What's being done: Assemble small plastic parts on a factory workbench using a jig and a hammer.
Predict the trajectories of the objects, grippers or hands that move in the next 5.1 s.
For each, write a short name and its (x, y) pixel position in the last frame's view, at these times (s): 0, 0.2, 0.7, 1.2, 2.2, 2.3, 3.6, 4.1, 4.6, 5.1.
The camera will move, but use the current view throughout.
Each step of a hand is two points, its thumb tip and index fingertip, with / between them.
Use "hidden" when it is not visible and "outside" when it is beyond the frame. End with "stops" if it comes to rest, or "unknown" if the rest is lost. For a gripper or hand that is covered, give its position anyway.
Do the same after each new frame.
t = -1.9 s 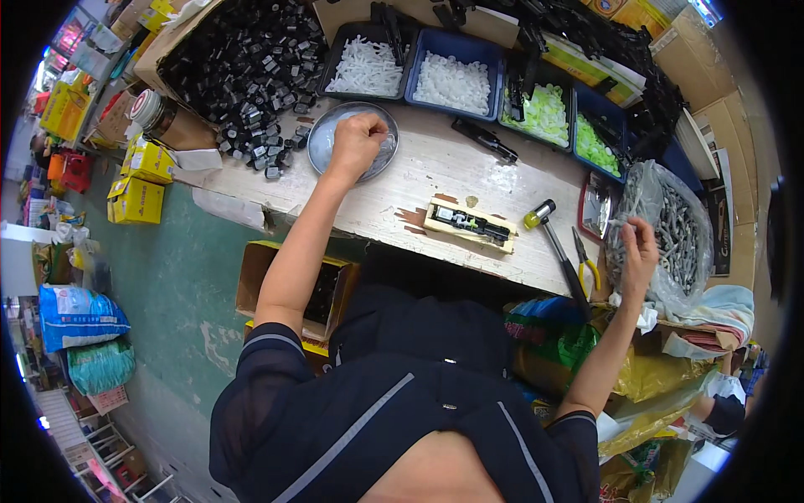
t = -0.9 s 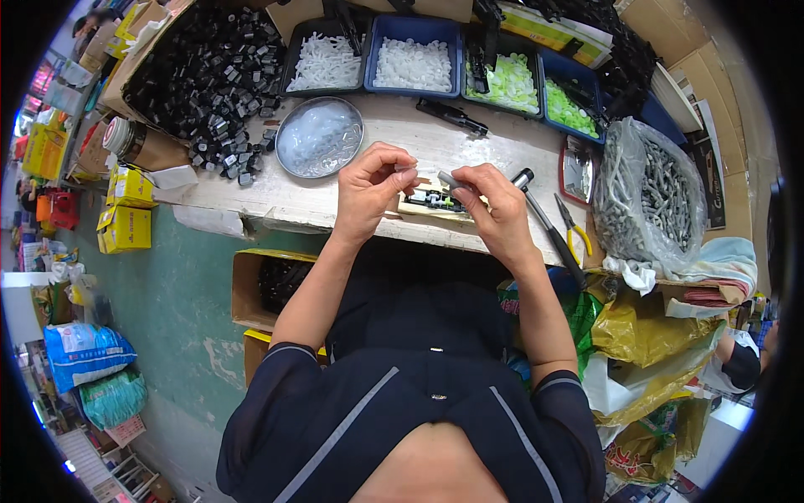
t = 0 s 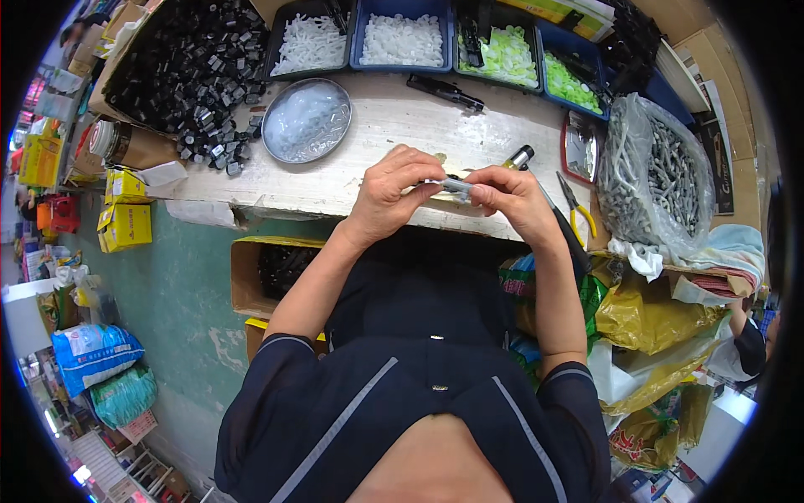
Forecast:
yellow-faced hammer with black handle: (545, 197) (545, 197) (545, 197) (545, 197) (545, 197) (545, 197) (545, 197) (543, 201) (524, 218) (520, 224)
black plastic housing cover: hidden hidden hidden hidden (569, 63) (554, 78) (430, 178) (448, 182) stops
left hand: (436, 189)/(441, 180) (434, 190)/(436, 174) (438, 190)/(439, 171) (436, 189)/(438, 185) (435, 194)/(436, 192) (443, 194)/(440, 165) (408, 188)/(406, 152) (405, 187)/(429, 160) (395, 186)/(444, 182) (401, 183)/(447, 182)
right hand: (471, 191)/(464, 187) (491, 191)/(489, 193) (481, 191)/(480, 191) (480, 190)/(488, 191) (581, 65)/(584, 61) (562, 95)/(562, 82) (442, 193)/(435, 168) (519, 177)/(527, 153) (511, 202)/(512, 187) (496, 206)/(505, 208)

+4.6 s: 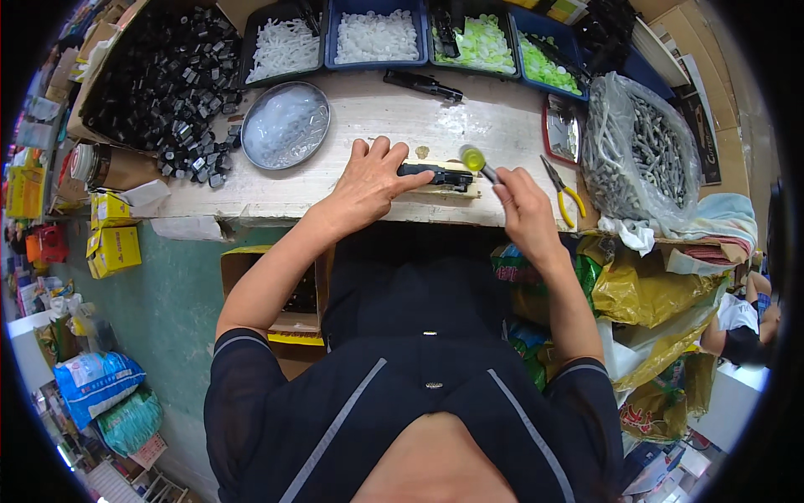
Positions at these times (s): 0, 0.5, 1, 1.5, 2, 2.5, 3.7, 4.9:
yellow-faced hammer with black handle: (513, 204) (509, 210) (509, 200) (485, 174) (476, 179) (531, 193) (527, 184) (527, 184)
black plastic housing with gears: (435, 179) (435, 179) (435, 179) (435, 179) (435, 179) (436, 179) (508, 18) hidden
black plastic housing cover: (435, 175) (432, 174) (425, 175) (425, 175) (425, 175) (436, 180) (512, 20) hidden
left hand: (380, 183)/(429, 174) (386, 180)/(431, 174) (389, 172)/(418, 147) (391, 187)/(392, 131) (396, 191)/(384, 126) (403, 185)/(423, 155) (309, 125)/(307, 112) (243, 172)/(249, 170)
right hand: (498, 189)/(498, 174) (483, 194)/(493, 195) (479, 184)/(486, 182) (449, 153)/(450, 152) (437, 159)/(440, 156) (508, 167)/(507, 156) (531, 29)/(530, 19) (421, 178)/(412, 160)

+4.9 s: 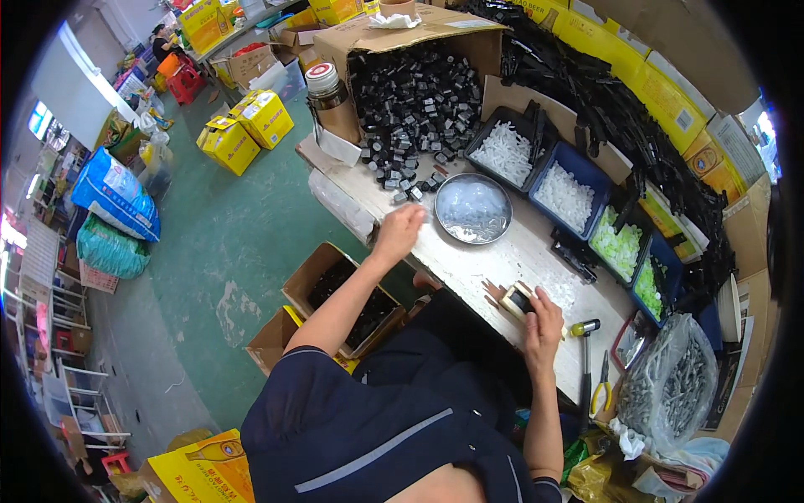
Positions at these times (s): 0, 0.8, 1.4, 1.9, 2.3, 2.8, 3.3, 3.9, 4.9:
small black and silver block: (420, 209) (517, 287) (521, 301) (523, 302) (515, 299) stops
white plastic gear: hidden hidden hidden hidden hidden (566, 184) (562, 249) (542, 310) (539, 311)
left hand: (421, 213)/(423, 214) (519, 286)/(515, 285) (522, 297)/(520, 292) (525, 287)/(525, 287) (565, 207)/(559, 197) (564, 188)/(565, 185) (559, 256)/(567, 245) (540, 316)/(553, 296) (534, 317)/(549, 298)
right hand: (530, 315)/(533, 300) (537, 306)/(535, 300) (538, 312)/(537, 306) (536, 311)/(535, 306) (534, 313)/(533, 308) (632, 339)/(635, 333) (628, 339)/(630, 333) (558, 308)/(553, 306) (548, 311)/(548, 309)

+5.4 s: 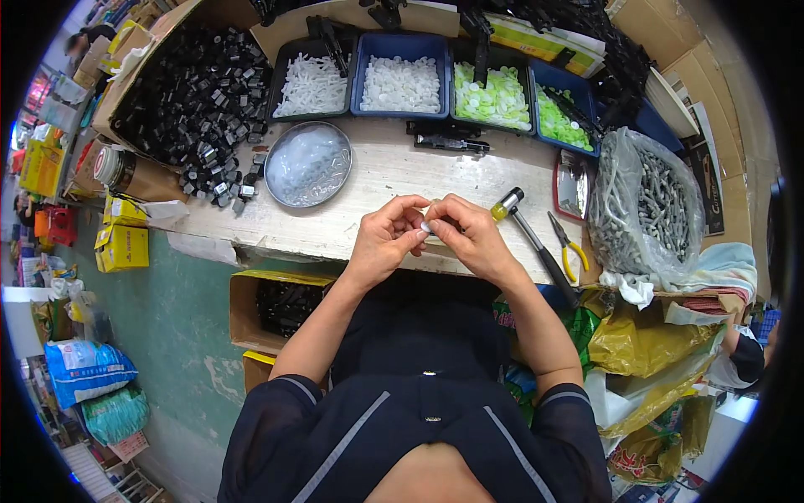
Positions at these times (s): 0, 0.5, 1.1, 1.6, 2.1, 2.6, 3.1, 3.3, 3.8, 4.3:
left hand: (426, 231)/(429, 204) (419, 225)/(423, 211) (413, 230)/(417, 210) (413, 231)/(417, 211) (415, 229)/(416, 209) (419, 228)/(412, 208) (496, 113)/(493, 102) (491, 108)/(490, 104) (490, 94)/(484, 88) (468, 96)/(466, 91)
right hand: (432, 223)/(434, 220) (427, 222)/(428, 215) (433, 225)/(432, 221) (432, 224)/(431, 221) (432, 225)/(431, 221) (517, 200)/(517, 194) (573, 200)/(572, 196) (571, 194)/(569, 191) (566, 183)/(564, 176) (518, 133)/(508, 124)

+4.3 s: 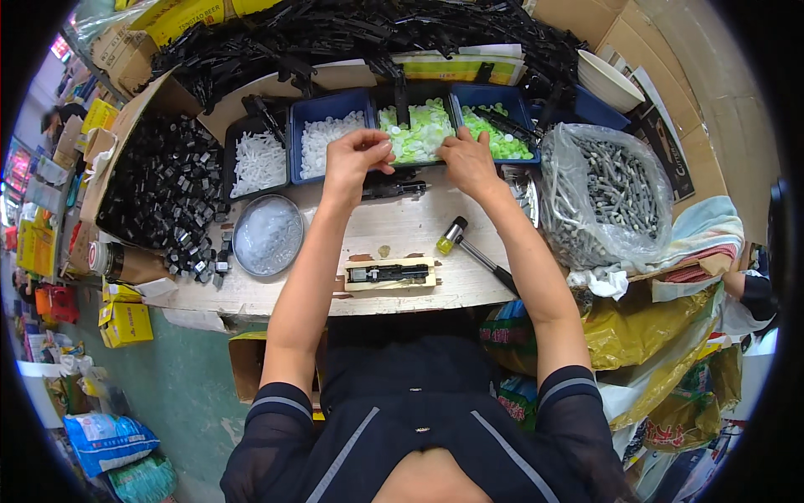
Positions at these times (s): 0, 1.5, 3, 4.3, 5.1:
pale green plastic gear: (388, 141) (396, 288) (379, 269) hidden hidden
left hand: (391, 144)/(390, 138) (389, 292)/(389, 287) (379, 283)/(375, 262) (506, 154)/(506, 143) (488, 125)/(492, 118)
right hand: (454, 163)/(444, 156) (403, 261)/(399, 255) (398, 272)/(395, 267) (514, 213)/(520, 205) (509, 197)/(509, 193)

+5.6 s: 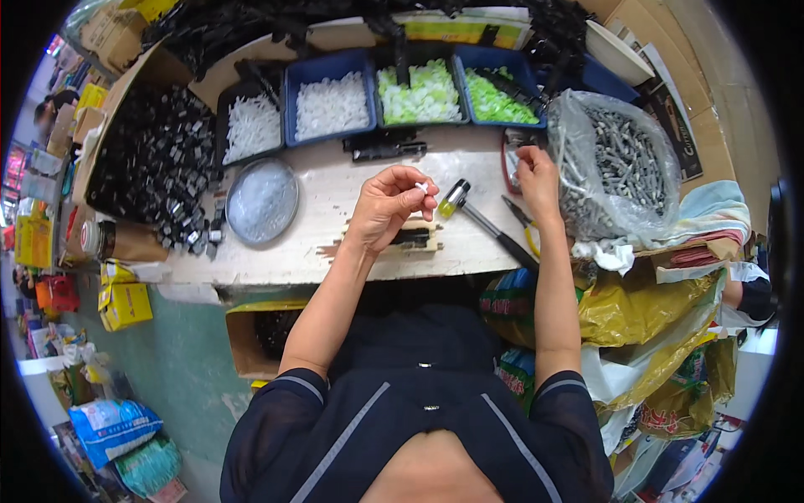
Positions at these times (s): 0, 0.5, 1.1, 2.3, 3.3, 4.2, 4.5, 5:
small green and white gear: (422, 187) (395, 233) (391, 242) (382, 235) (383, 233) hidden hidden hidden
thin metal axle pin: hidden (430, 204) (396, 229) (385, 234) hidden hidden hidden hidden
left hand: (418, 190)/(422, 177) (387, 237)/(390, 228) (384, 246)/(383, 238) (375, 240)/(374, 231) (382, 243)/(380, 239) (391, 243)/(388, 236) (272, 126)/(270, 118) (253, 111)/(251, 106)
right hand: (524, 162)/(521, 155) (440, 200)/(433, 188) (404, 221)/(397, 215) (395, 242)/(395, 236) (400, 237)/(400, 234) (601, 168)/(600, 156) (605, 170)/(603, 164) (607, 171)/(609, 165)

